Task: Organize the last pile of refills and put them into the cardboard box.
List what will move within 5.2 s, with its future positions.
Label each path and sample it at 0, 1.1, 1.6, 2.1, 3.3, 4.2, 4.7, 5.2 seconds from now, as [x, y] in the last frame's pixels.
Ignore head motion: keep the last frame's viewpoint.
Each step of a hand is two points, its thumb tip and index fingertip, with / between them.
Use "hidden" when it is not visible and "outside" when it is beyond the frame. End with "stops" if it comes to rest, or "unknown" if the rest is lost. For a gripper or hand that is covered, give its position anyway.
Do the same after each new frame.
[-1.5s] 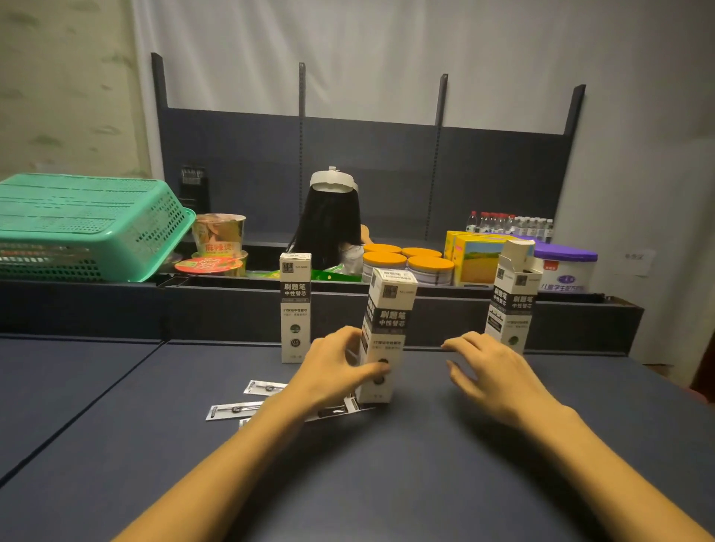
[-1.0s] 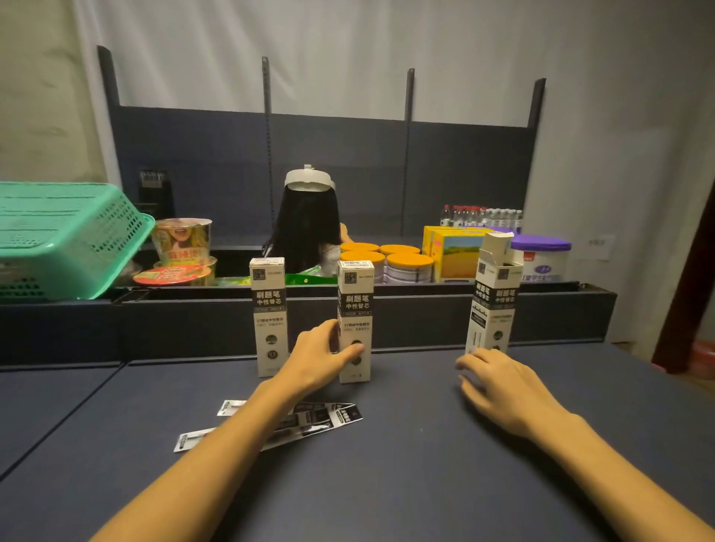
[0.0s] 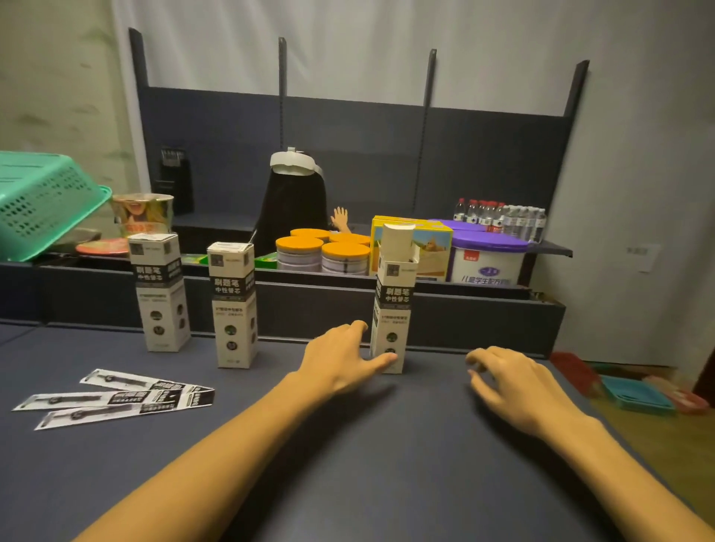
open-flap white and black refill box: [393, 307] [226, 307] [64, 343] [101, 338] [100, 334] [110, 339] [90, 326] [88, 326]
pen refill in a flat sleeve: [121, 411] [121, 411] [121, 411] [87, 410] [77, 340] [95, 343] hidden hidden
left hand: [395, 352]/[367, 327] [211, 370]/[209, 319] [57, 376]/[46, 330] [83, 363]/[68, 322] [81, 363]/[68, 322] [88, 368]/[78, 325] [83, 363]/[64, 321] [79, 365]/[62, 322]
right hand: [466, 369]/[462, 357] [342, 365]/[341, 354] [186, 395]/[201, 380] [183, 385]/[191, 386] [164, 321]/[168, 320] [137, 358]/[131, 348] [146, 391]/[172, 364] [144, 398]/[154, 398]

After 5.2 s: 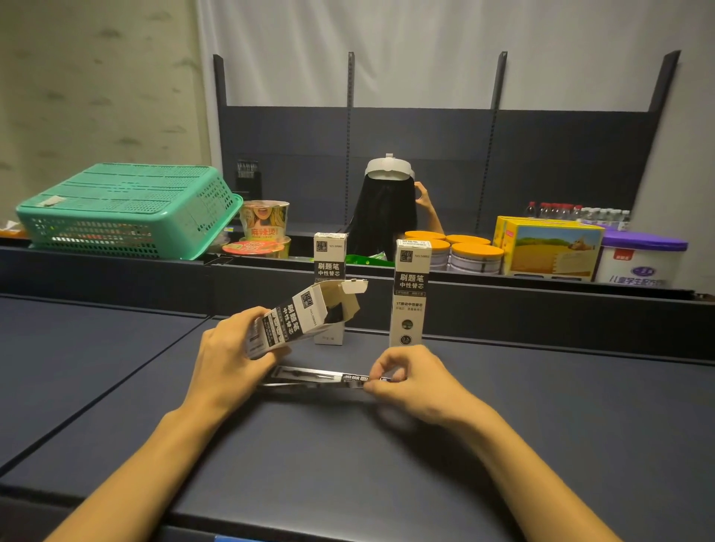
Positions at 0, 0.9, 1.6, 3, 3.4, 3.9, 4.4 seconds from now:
open-flap white and black refill box: [298, 316] [290, 310] [296, 312] [296, 313] [310, 320] [321, 327] [316, 326]
pen refill in a flat sleeve: [326, 378] [401, 292] [401, 289] [396, 293] [376, 317] [371, 324] hidden
left hand: [287, 352]/[272, 312] [283, 346]/[265, 310] [286, 349]/[267, 313] [286, 346]/[270, 310] [300, 353]/[283, 311] [307, 362]/[294, 317] [298, 356]/[286, 314]
right hand: [361, 384]/[370, 384] [476, 272]/[484, 274] [467, 276]/[475, 277] [458, 278]/[463, 280] [405, 309]/[399, 306] [376, 339]/[369, 325] [383, 338]/[368, 319]

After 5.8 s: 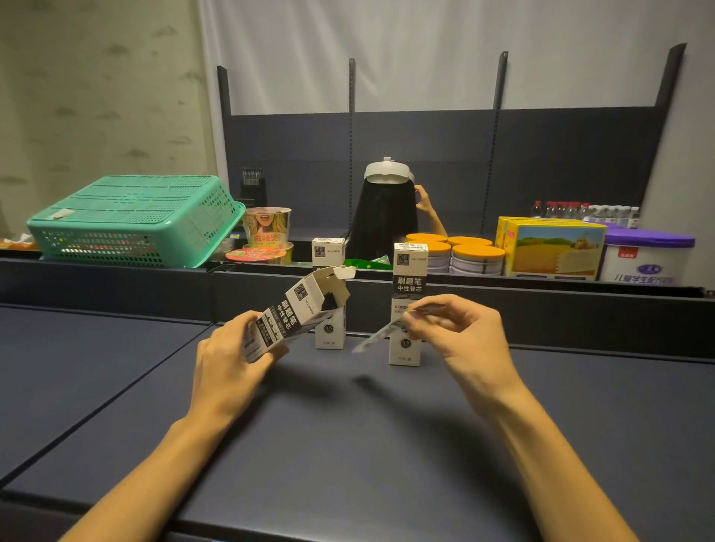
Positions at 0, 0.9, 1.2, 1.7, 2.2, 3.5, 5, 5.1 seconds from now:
open-flap white and black refill box: [293, 312] [307, 325] [313, 332] [318, 333] [327, 337] [453, 333] [542, 309] [542, 309]
pen refill in a flat sleeve: [393, 327] [405, 305] [380, 321] [367, 328] hidden hidden hidden hidden
left hand: [287, 350]/[265, 317] [295, 359]/[279, 321] [301, 362]/[283, 322] [302, 364]/[289, 322] [307, 366]/[297, 325] [454, 370]/[440, 334] [517, 390]/[496, 353] [501, 395]/[483, 363]
right hand: [406, 317]/[407, 308] [431, 291]/[428, 288] [396, 324]/[388, 323] [374, 335]/[369, 327] [372, 341]/[364, 331] [544, 357]/[539, 335] [617, 366]/[604, 346] [600, 368]/[589, 347]

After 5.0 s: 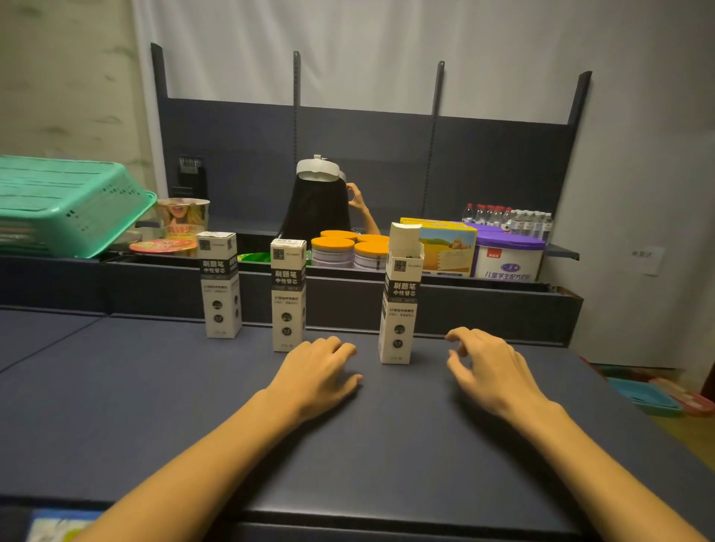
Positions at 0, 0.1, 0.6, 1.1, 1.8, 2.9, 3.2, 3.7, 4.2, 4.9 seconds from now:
left hand: [367, 370]/[360, 338] [351, 375]/[346, 348] [222, 384]/[222, 362] outside outside outside outside outside outside outside
right hand: [447, 347]/[444, 331] [432, 349]/[430, 332] [308, 357]/[311, 335] [90, 390]/[105, 366] outside outside outside outside outside outside

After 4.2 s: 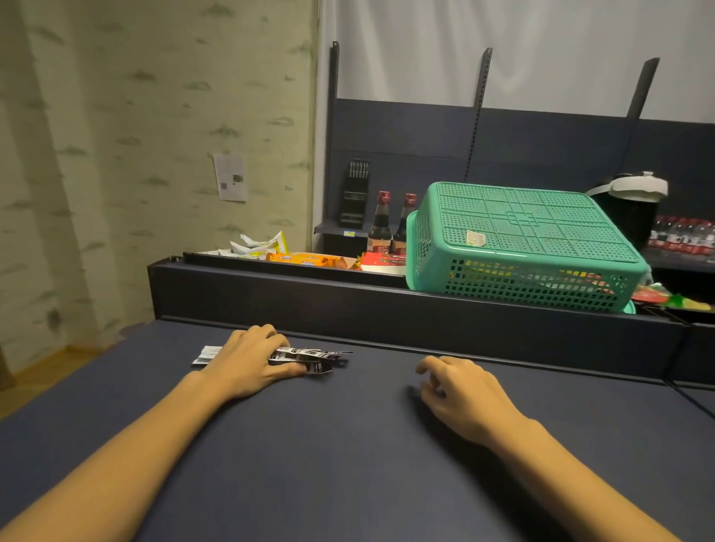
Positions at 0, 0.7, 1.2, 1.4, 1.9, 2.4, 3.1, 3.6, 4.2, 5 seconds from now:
bunch of sleeved pen refills: [274, 358] [268, 364] [280, 344] [293, 342] [404, 370] [553, 419] outside outside outside outside
left hand: [305, 363]/[292, 350] [290, 358]/[283, 354] [255, 374]/[274, 356] [305, 364]/[297, 347] [434, 375]/[437, 360] [668, 455]/[636, 428] outside outside outside outside
right hand: [419, 374]/[412, 356] [422, 385]/[416, 369] [444, 376]/[436, 362] [456, 376]/[449, 358] [593, 422]/[583, 399] outside outside outside outside outside

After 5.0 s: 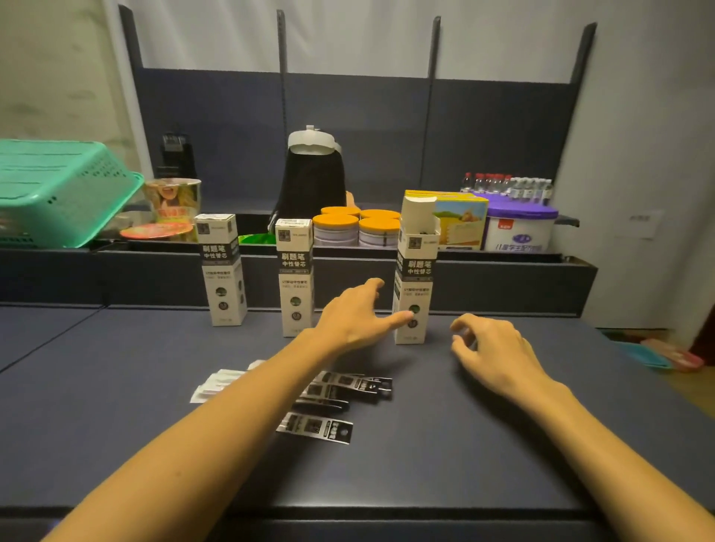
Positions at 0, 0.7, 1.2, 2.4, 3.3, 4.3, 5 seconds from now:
open-flap white and black refill box: [414, 279] [385, 274] [255, 298] [243, 303] [238, 301] [246, 305] [252, 310]
pen refill in a flat sleeve: hidden hidden [316, 375] [309, 364] [351, 278] [305, 291] [296, 302]
left hand: [411, 313]/[383, 277] [379, 310]/[362, 271] [244, 332]/[226, 290] [226, 341]/[213, 296] [225, 338]/[211, 295] [227, 342]/[214, 297] [232, 343]/[222, 297]
right hand: [452, 334]/[451, 326] [440, 335]/[439, 329] [353, 361]/[367, 368] [349, 368]/[348, 368] [389, 263]/[388, 267] [334, 282]/[332, 274] [308, 303]/[302, 292]

